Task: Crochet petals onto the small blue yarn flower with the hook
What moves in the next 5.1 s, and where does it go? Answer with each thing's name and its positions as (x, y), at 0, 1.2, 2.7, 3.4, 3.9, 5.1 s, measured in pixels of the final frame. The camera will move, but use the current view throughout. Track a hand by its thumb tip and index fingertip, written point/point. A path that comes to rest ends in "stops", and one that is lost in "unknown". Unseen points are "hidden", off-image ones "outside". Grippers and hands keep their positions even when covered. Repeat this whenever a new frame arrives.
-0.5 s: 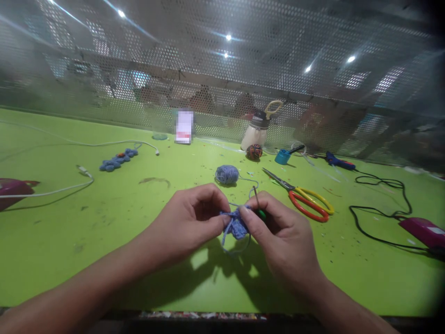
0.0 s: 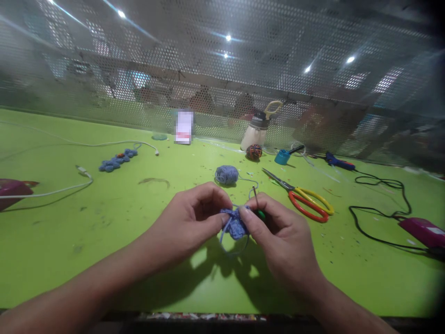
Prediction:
crochet hook with green handle: (260, 210) (264, 216) (264, 227) (266, 212) (265, 212) (267, 215)
left hand: (233, 218)/(231, 216) (224, 219)/(227, 224) (229, 227)/(237, 223) (233, 234)/(244, 227) (238, 227)/(236, 225) (228, 225)/(237, 222)
right hand: (240, 210)/(243, 223) (245, 215)/(244, 222) (245, 226)/(246, 227) (245, 218)/(246, 218) (243, 218)/(246, 215) (246, 218)/(249, 223)

